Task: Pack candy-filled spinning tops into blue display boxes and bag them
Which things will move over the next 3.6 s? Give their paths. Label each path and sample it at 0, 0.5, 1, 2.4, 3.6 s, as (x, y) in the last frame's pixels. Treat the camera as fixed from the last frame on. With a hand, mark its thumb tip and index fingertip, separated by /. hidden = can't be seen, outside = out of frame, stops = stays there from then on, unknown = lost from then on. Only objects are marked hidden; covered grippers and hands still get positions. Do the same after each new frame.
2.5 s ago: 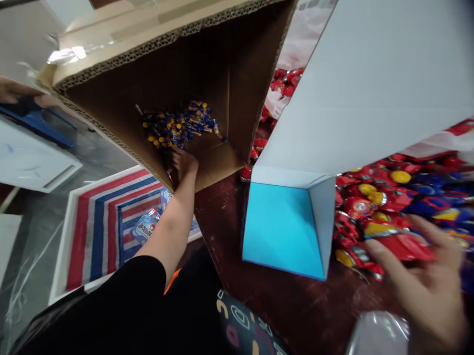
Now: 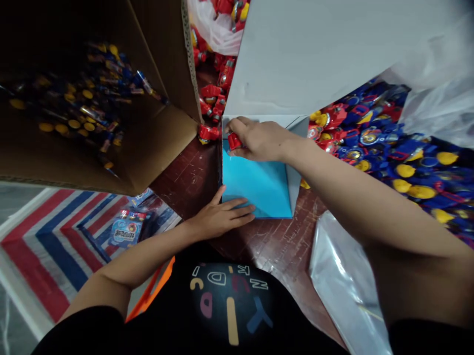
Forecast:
red spinning top: (209, 133) (209, 133) hidden (245, 192) (279, 153)
candy tube with yellow cap: hidden hidden (151, 135) (209, 196) (245, 158)
left hand: (232, 218)/(251, 219) (152, 142)/(149, 131) (155, 139)/(150, 131) (214, 202)/(219, 188) (244, 148)/(248, 131)
right hand: (233, 153)/(228, 130) (240, 154)/(247, 121) (186, 138)/(189, 129) (250, 208)/(254, 167) (277, 166)/(283, 134)

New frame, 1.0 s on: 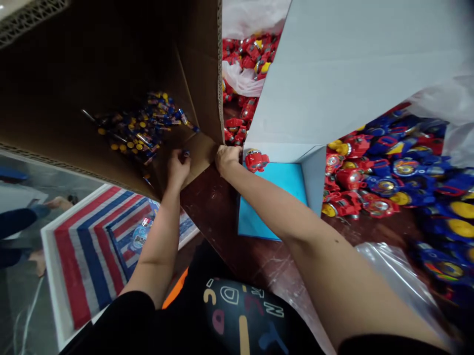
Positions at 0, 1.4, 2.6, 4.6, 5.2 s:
red spinning top: hidden (259, 207) (294, 176) (265, 187) (265, 187)
red spinning top: hidden hidden hidden (361, 213) (306, 256)
candy tube with yellow cap: (184, 155) (228, 209) (262, 179) hidden hidden
left hand: (187, 158)/(184, 152) (232, 214)/(237, 203) (262, 170)/(266, 156) unknown
right hand: (212, 159)/(215, 152) (264, 222)/(266, 185) (292, 188)/(298, 160) (345, 226)/(358, 219) (292, 260)/(302, 247)

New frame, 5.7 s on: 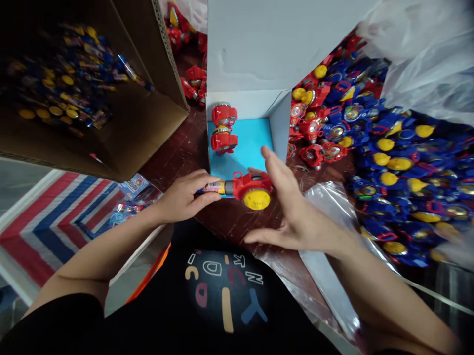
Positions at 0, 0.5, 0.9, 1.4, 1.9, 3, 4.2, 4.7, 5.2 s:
red spinning top: (252, 188) (255, 190) (244, 177) (224, 162) stops
red spinning top: hidden hidden hidden hidden (307, 152) (277, 206) (245, 200) (230, 190) (230, 190)
red spinning top: hidden hidden hidden hidden hidden hidden hidden (301, 141) (323, 149)
candy tube with yellow cap: (213, 187) (220, 194) (225, 171) hidden hidden hidden hidden hidden hidden
left hand: (219, 196)/(224, 187) (220, 204)/(228, 182) (226, 148)/(240, 143) unknown
right hand: (249, 225)/(249, 172) (240, 204)/(251, 167) (242, 177)/(236, 161) (232, 177)/(237, 138) (301, 160)/(313, 146) (260, 222)/(267, 195) (251, 197)/(238, 189) (293, 149)/(300, 129) (312, 152)/(319, 134)

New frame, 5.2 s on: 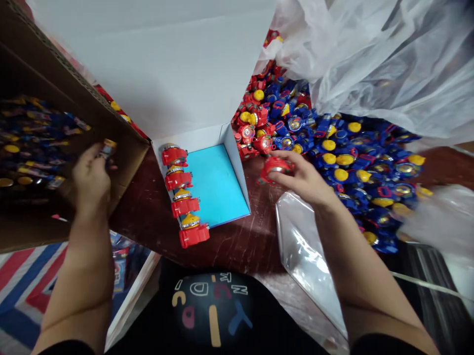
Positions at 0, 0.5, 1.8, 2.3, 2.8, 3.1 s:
red spinning top: (276, 169) (241, 250) (245, 217) (254, 220) stops
red spinning top: hidden hidden (287, 161) (287, 161) (304, 152) (302, 191)
candy tube with yellow cap: (107, 150) (189, 241) hidden hidden hidden hidden
left hand: (114, 151)/(110, 146) (197, 253)/(206, 232) (202, 231)/(214, 207) (79, 172)/(63, 165) (114, 164)/(113, 167) (187, 213)/(189, 192)
right hand: (267, 174)/(269, 155) (225, 263)/(236, 232) (247, 220)/(234, 207) unknown

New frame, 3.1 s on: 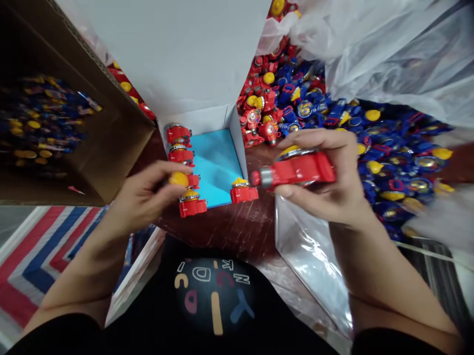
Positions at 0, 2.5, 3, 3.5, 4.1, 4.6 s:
red spinning top: (298, 171) (252, 177) stops
blue spinning top: hidden hidden (319, 159) (275, 173) (274, 154) (253, 119)
candy tube with yellow cap: hidden hidden hidden (161, 146) (227, 171) (219, 133)

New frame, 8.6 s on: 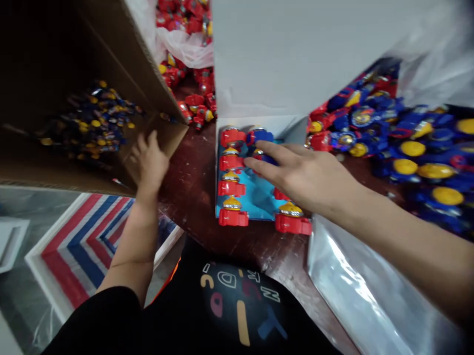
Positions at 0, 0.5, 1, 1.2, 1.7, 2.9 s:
blue spinning top: (262, 157) (253, 159) (261, 161) stops
blue spinning top: hidden hidden hidden (457, 188) (317, 220) hidden
candy tube with yellow cap: hidden hidden (203, 149) (251, 187) (277, 219) hidden
right hand: (269, 167)/(246, 160) (265, 160)/(249, 139) (364, 169)/(383, 167) outside/(465, 170) (316, 205)/(309, 211) unknown

